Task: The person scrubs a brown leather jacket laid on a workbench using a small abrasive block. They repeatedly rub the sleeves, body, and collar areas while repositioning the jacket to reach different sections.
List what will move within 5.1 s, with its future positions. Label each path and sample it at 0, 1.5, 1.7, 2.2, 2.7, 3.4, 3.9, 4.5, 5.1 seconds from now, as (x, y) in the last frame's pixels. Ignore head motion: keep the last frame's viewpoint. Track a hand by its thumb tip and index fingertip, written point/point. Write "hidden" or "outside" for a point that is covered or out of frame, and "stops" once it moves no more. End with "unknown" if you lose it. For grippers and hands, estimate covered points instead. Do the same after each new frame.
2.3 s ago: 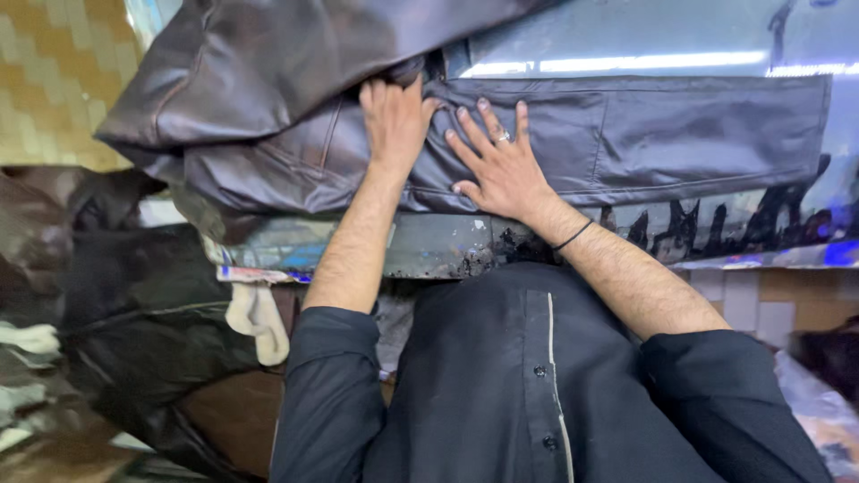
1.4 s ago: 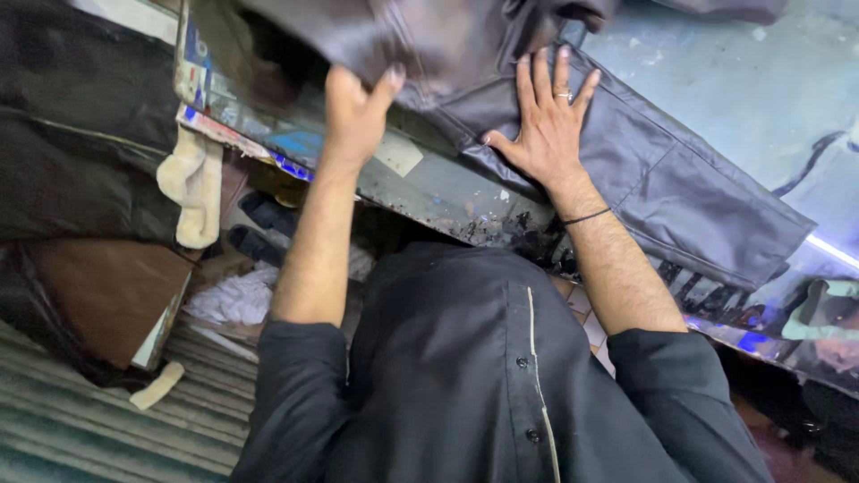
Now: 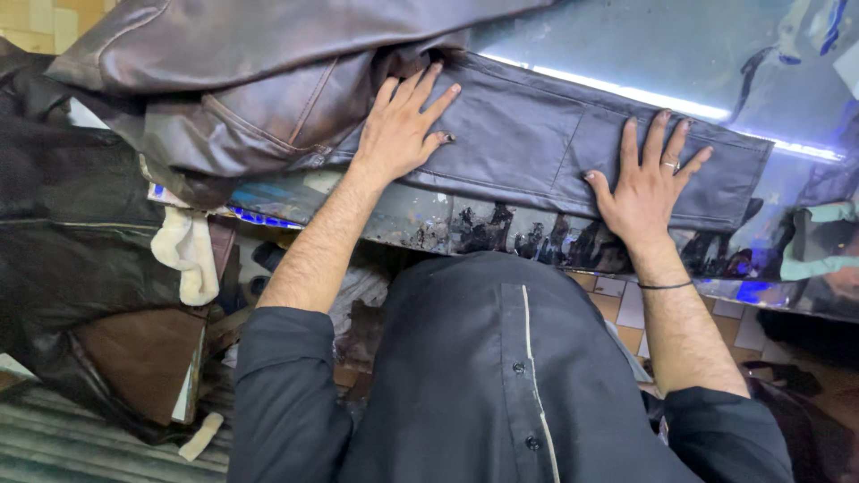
brown leather jacket: (362, 87) (400, 87) (390, 85) (351, 116) (438, 91) (488, 182) stops
small green and orange abrasive block: (821, 239) (821, 239) (821, 239) (821, 239) (821, 239) (821, 239) outside outside outside
left hand: (451, 142)/(457, 84) (437, 184)/(434, 135) (439, 191)/(435, 131) (451, 196)/(455, 136) (527, 210)/(540, 157) (738, 293)/(782, 268) outside outside outside
right hand: (590, 170)/(633, 121) (458, 85)/(464, 79) (454, 71)/(461, 67) (518, 187)/(531, 136) (700, 295)/(723, 278) outside outside outside outside

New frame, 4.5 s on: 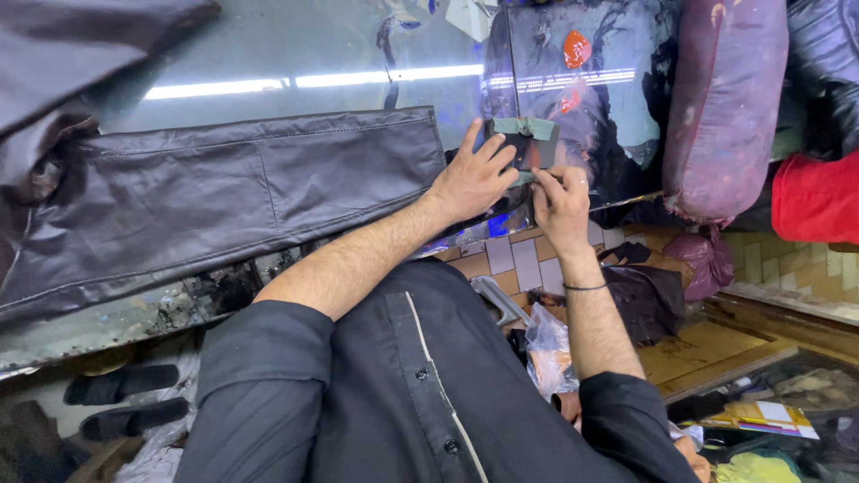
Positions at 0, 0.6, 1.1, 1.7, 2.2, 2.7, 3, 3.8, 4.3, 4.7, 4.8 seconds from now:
small green and orange abrasive block: (521, 149) (517, 148) (523, 146) (516, 150) (511, 152) (515, 152) (500, 146) (474, 143) (514, 180) (513, 202) (516, 204)
left hand: (504, 190)/(505, 175) (504, 170)/(508, 161) (504, 163)/(507, 152) (494, 159)/(498, 146) (494, 168)/(484, 151) (495, 160)/(500, 147) (491, 160)/(491, 149) (458, 149)/(455, 97) (503, 205)/(489, 172) (500, 214)/(498, 184) (502, 219)/(497, 186)
right hand: (539, 186)/(537, 170) (529, 174)/(530, 166) (526, 158)/(539, 146) (530, 154)/(529, 148) (521, 162)/(529, 151) (523, 157)/(531, 147) (510, 154)/(513, 140) (476, 160)/(484, 128) (527, 189)/(541, 173) (525, 222)/(540, 182) (520, 211)/(534, 188)

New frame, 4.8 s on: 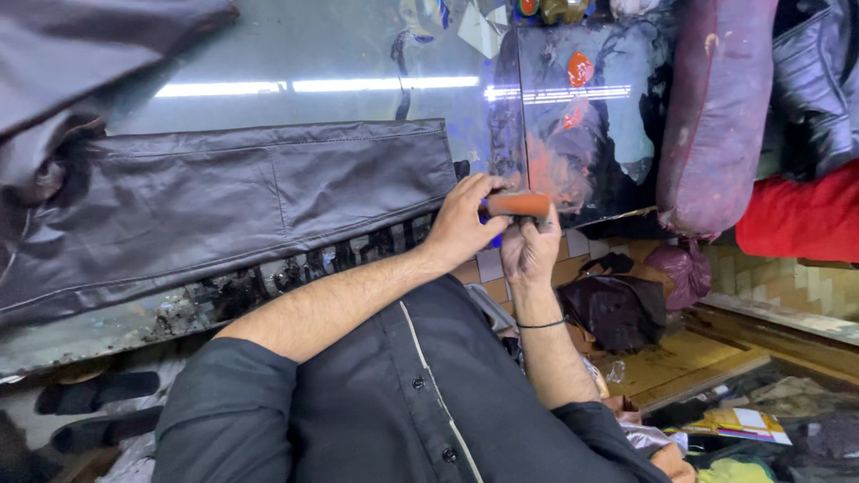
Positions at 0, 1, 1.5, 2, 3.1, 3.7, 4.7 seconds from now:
brown leather jacket: (114, 181) (114, 181) (114, 181) (114, 181) (114, 181) (114, 181) (110, 215)
small green and orange abrasive block: (519, 207) (533, 215) (622, 191) (575, 142) (568, 183) (575, 185) (443, 160)
left hand: (505, 221)/(500, 189) (521, 230)/(509, 216) (448, 201)/(440, 149) (439, 205)/(428, 146) (436, 207)/(424, 148) (434, 204)/(430, 163) (434, 222)/(421, 149)
right hand: (522, 215)/(536, 193) (544, 236)/(542, 213) (615, 198)/(630, 180) (586, 149)/(592, 136) (590, 196)/(589, 181) (586, 195)/(580, 179) (461, 163)/(443, 153)

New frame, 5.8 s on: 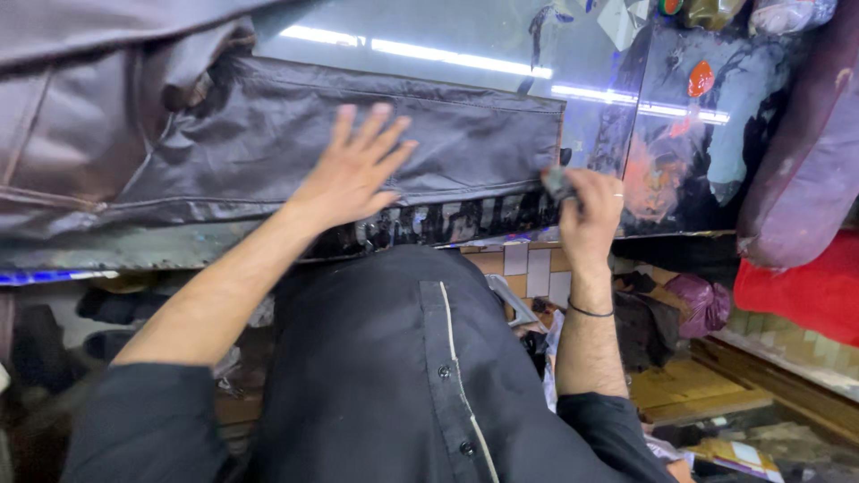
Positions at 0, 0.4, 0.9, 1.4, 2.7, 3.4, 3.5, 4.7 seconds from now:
brown leather jacket: (208, 114) (209, 90) (208, 65) (192, 25) outside outside outside outside
small green and orange abrasive block: (557, 184) (565, 120) (565, 119) (546, 105) (416, 63) (344, 54) (344, 53) (350, 82)
left hand: (397, 199)/(410, 140) (321, 166)/(324, 101) (330, 160)/(331, 96) (289, 125)/(307, 82) (222, 64)/(236, 36) (206, 25)/(206, 4) (202, 24)/outside (220, 53)/(225, 28)
right hand: (576, 199)/(571, 174) (575, 140)/(569, 106) (585, 129)/(575, 115) (573, 121)/(560, 93) (431, 74)/(417, 48) (346, 53)/(353, 31) (347, 51)/(355, 32) (360, 75)/(370, 59)

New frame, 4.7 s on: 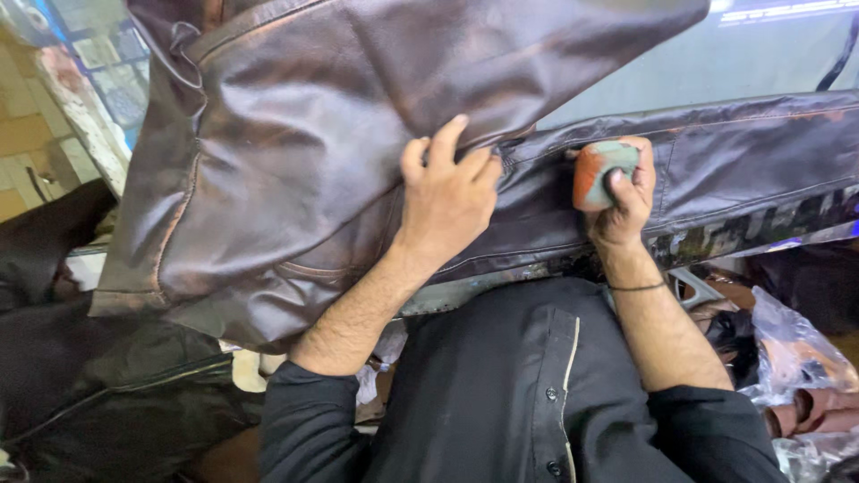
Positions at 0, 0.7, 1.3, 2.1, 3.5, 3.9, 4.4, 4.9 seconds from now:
brown leather jacket: (403, 148) (379, 144) (372, 146) (363, 143) (383, 137) (386, 135) (397, 136) (441, 174)
small green and orange abrasive block: (604, 174) (539, 174) (541, 177) (510, 143) (602, 134) (664, 136) (661, 142) (769, 181)
left hand: (492, 186)/(496, 165) (461, 167)/(468, 141) (459, 168)/(475, 133) (456, 163)/(449, 136) (484, 183)/(473, 131) (482, 186)/(471, 132) (488, 186)/(483, 133) (619, 258)/(637, 223)
right hand: (621, 171)/(621, 145) (534, 174)/(551, 151) (546, 177)/(550, 151) (526, 154)/(505, 139) (606, 151)/(592, 126) (670, 149)/(660, 123) (698, 154)/(684, 137) (766, 188)/(786, 164)

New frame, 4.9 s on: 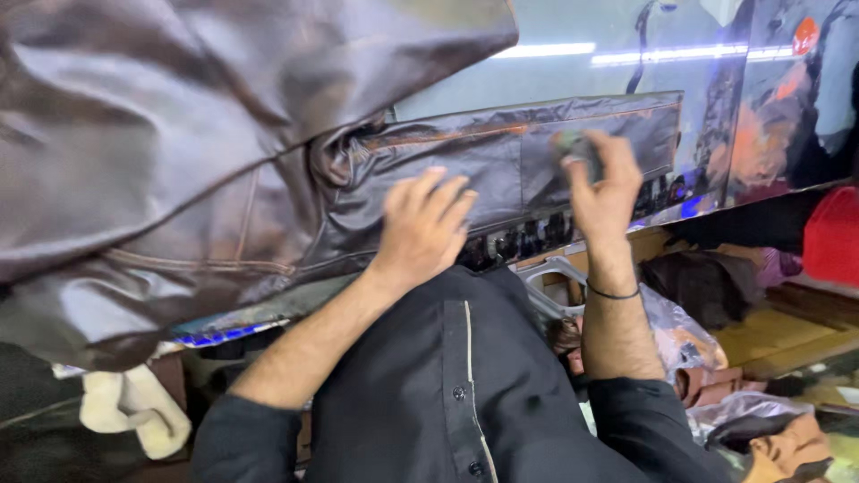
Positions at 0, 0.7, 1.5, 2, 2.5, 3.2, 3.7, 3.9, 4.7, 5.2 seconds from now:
brown leather jacket: (268, 148) (330, 179) (343, 184) (351, 190) (360, 177) (385, 173) (368, 190) (352, 200) (353, 210) (331, 208)
small green and orange abrasive block: (574, 153) (559, 203) (567, 150) (606, 213) (567, 209) (699, 166) (564, 207) (591, 194) (519, 223) (416, 263)
left hand: (462, 231)/(469, 193) (517, 212)/(513, 167) (525, 216)/(527, 172) (525, 215)/(529, 169) (526, 215)/(530, 158) (521, 215)/(530, 159) (518, 218)/(523, 163) (497, 226)/(506, 181) (373, 275)/(380, 252) (336, 271)/(340, 235)
right hand: (573, 159)/(584, 136) (559, 204)/(562, 187) (572, 150)/(573, 134) (608, 214)/(612, 192) (581, 220)/(567, 211) (718, 176)/(708, 162) (587, 216)/(570, 207) (600, 199)/(584, 187) (528, 224)/(510, 211) (442, 271)/(422, 255)

